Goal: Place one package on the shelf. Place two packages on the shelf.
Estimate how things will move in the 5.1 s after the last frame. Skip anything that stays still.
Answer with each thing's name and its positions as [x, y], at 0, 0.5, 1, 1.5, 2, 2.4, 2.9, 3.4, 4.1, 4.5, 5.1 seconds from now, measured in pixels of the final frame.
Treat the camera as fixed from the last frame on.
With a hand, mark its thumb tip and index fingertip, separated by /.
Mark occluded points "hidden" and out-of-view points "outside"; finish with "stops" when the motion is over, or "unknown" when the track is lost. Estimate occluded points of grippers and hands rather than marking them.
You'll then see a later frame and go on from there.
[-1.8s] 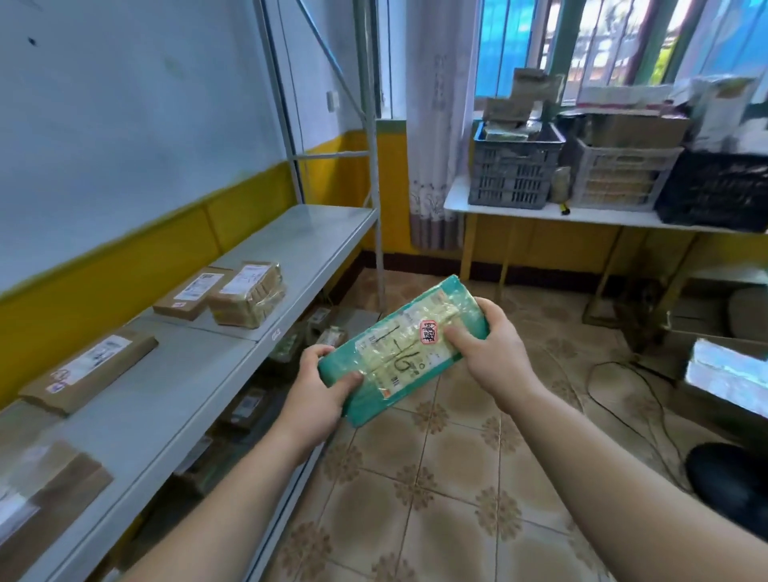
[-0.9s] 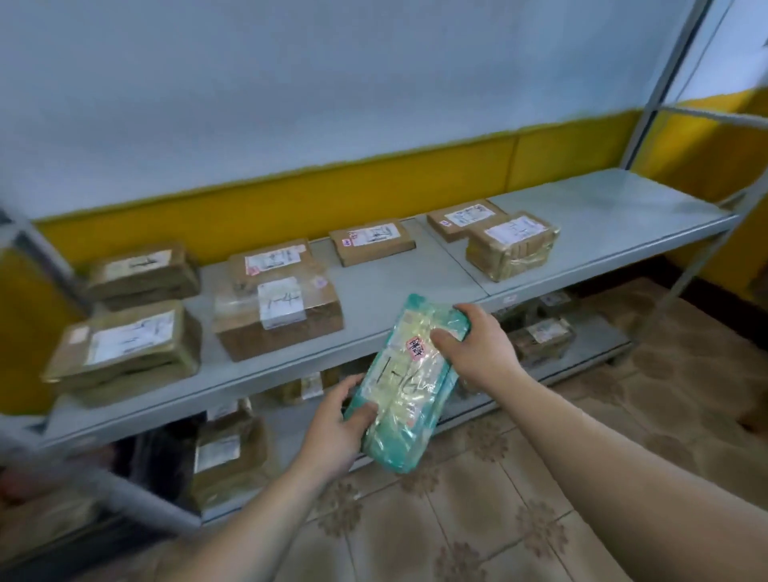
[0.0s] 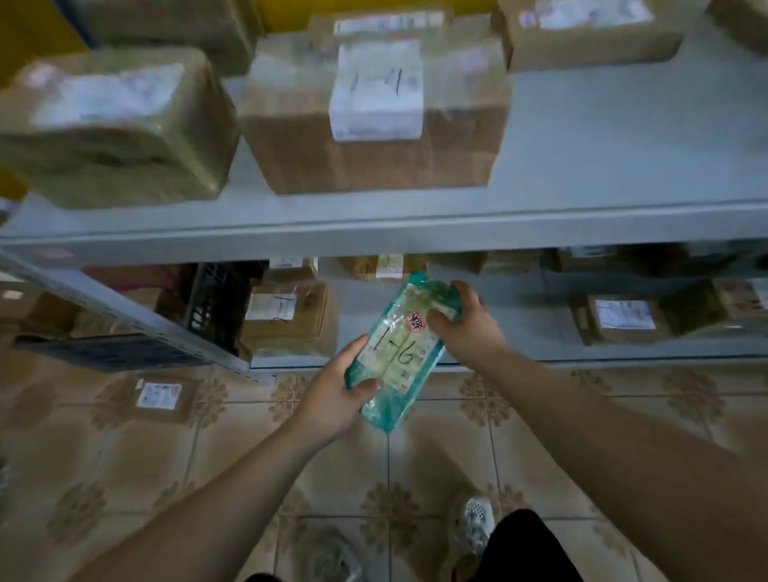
teal green package: [402, 350] [395, 335] [394, 321] [395, 323] [388, 325] [382, 330] stops
left hand: [378, 378]/[365, 331] [383, 352]/[369, 325] [390, 331]/[382, 292] [400, 330]/[397, 291] [392, 335]/[390, 297] [392, 334]/[388, 298] [365, 368]/[362, 306] unknown
right hand: [429, 310]/[449, 281] [416, 322]/[431, 307] [420, 322]/[433, 306] [434, 339]/[448, 316] [435, 340]/[449, 317] [438, 336]/[454, 313] [457, 358]/[487, 315] [106, 534]/[239, 287] unknown

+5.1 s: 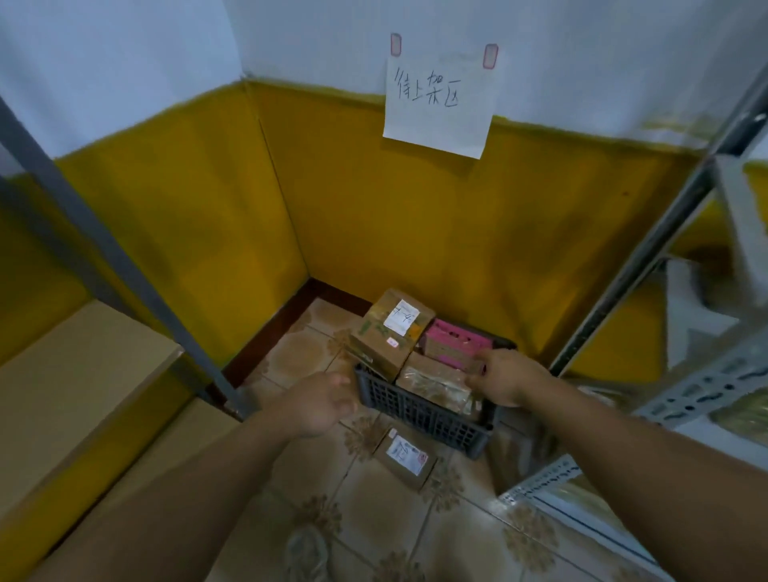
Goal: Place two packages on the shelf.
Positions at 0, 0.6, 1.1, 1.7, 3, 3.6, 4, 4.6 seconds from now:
flat brown cardboard box marked 1-6: [407, 456] [407, 456] [407, 456] [402, 455] [405, 329] [401, 325] [387, 305] [344, 213]
pink box: [456, 347] [456, 347] [456, 347] [456, 347] [456, 347] [456, 341] [451, 319] [428, 233]
left hand: [363, 405]/[349, 390] [359, 361]/[358, 351] [377, 433]/[369, 422] [386, 457]/[380, 443] [393, 335]/[392, 323] [390, 330]/[388, 320] [374, 308]/[368, 295] [321, 220]/[308, 198]
right hand: [460, 373]/[474, 355] [435, 381]/[449, 383] [424, 448]/[437, 444] [416, 460]/[439, 444] [444, 343]/[457, 332] [450, 344]/[467, 320] [445, 306]/[471, 301] [407, 224]/[452, 217]

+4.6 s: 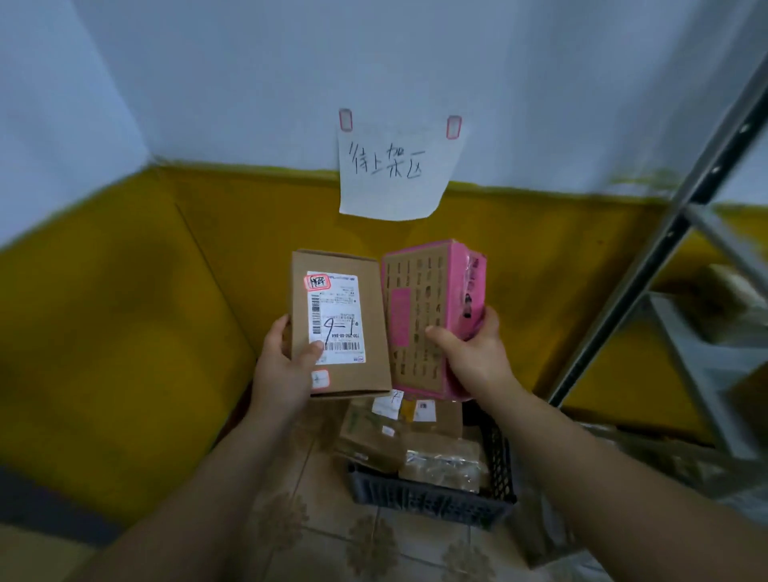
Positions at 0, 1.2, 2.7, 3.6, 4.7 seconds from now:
flat brown cardboard box marked 1-6: [341, 324] [288, 281] [356, 254] [268, 281] outside
pink box: [433, 319] [413, 276] [456, 274] [409, 285] outside
left hand: [316, 341]/[288, 313] [258, 301]/[217, 264] [331, 272]/[286, 231] [223, 300]/[193, 255] outside
right hand: [430, 328]/[470, 305] [413, 274]/[426, 232] [494, 266]/[506, 252] [413, 321]/[454, 254] unknown

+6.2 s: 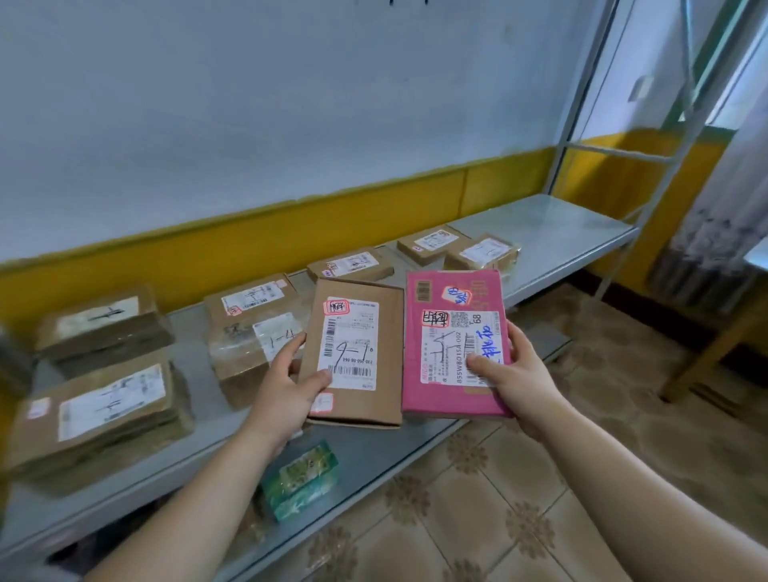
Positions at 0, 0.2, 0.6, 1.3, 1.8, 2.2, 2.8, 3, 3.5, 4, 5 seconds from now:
flat brown cardboard box marked 1-6: [354, 353] [335, 372] [332, 388] [483, 275] [475, 238] [480, 250] stops
pink box: [456, 343] [434, 355] [429, 361] [538, 269] [537, 236] [513, 231] [506, 236] [502, 238] [504, 240] [493, 232] [484, 221]
left hand: [329, 372]/[311, 332] [314, 393]/[290, 354] [310, 410]/[283, 370] [473, 288]/[443, 261] [467, 245]/[443, 231] [474, 258]/[459, 248] [510, 235]/[482, 225] [501, 238]/[477, 221] [503, 235]/[477, 222] [497, 241]/[472, 227] [496, 240]/[474, 224]
right hand: [465, 360]/[494, 322] [444, 368]/[467, 330] [439, 375]/[459, 339] [576, 268]/[586, 243] [560, 225]/[570, 211] [539, 218]/[539, 210] [534, 217]/[530, 216] [526, 221]/[530, 213] [534, 225]/[503, 224] [516, 225]/[490, 222] [484, 219]/[478, 209]

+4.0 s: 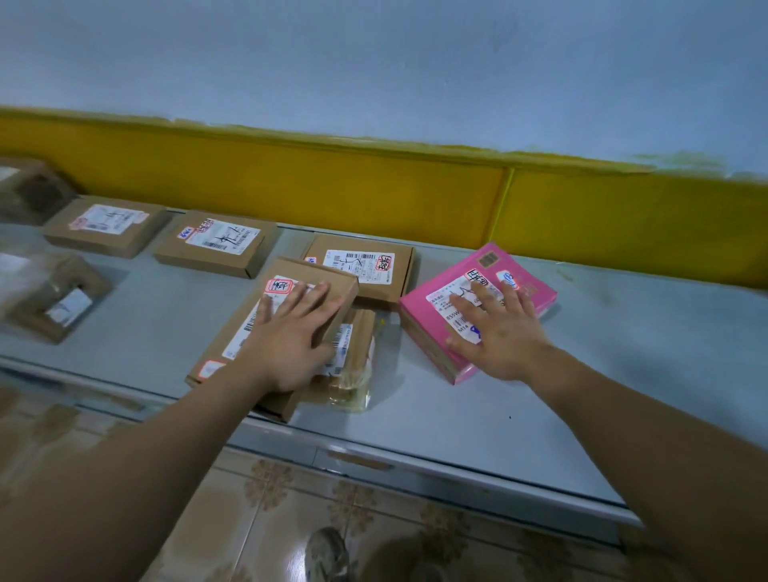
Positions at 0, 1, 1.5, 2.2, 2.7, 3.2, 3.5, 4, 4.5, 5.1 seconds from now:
flat brown cardboard box marked 1-6: [276, 336] [275, 334] [280, 335] [198, 360] outside outside outside [45, 449] [212, 424] [275, 416]
pink box: [476, 311] [506, 278] [490, 281] stops
left hand: [329, 342]/[341, 286] [329, 340]/[342, 285] [288, 323]/[277, 280] [154, 376]/[147, 358] outside outside outside [30, 451]/[41, 429] [198, 416]/[204, 403] [257, 399]/[264, 392]
right hand: [442, 336]/[454, 292] [443, 282]/[482, 254] [373, 284]/[407, 268] [230, 339]/[271, 289] outside outside outside/[12, 454] [55, 460]/[106, 440] [218, 440]/[242, 430] [287, 441]/[309, 424]

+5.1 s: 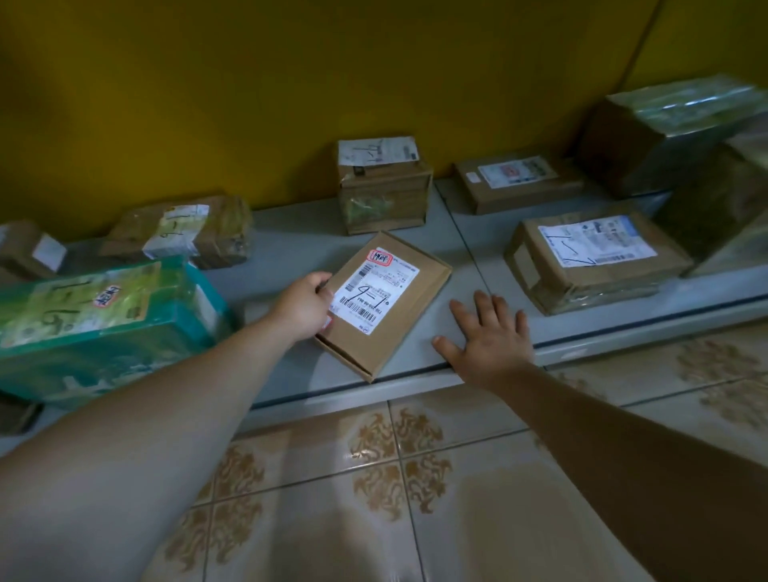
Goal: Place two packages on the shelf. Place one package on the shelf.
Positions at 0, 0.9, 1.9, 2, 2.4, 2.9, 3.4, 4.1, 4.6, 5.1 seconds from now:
flat brown cardboard box marked 1-6: [382, 302] [389, 287] [369, 165] [369, 165] hidden hidden hidden hidden hidden hidden
left hand: [328, 284]/[332, 275] [367, 339]/[377, 274] [342, 277]/[350, 209] [143, 98]/[238, 39] unknown
right hand: [436, 332]/[455, 291] [439, 330]/[481, 288] [517, 298]/[559, 238] [572, 205]/[619, 142] unknown

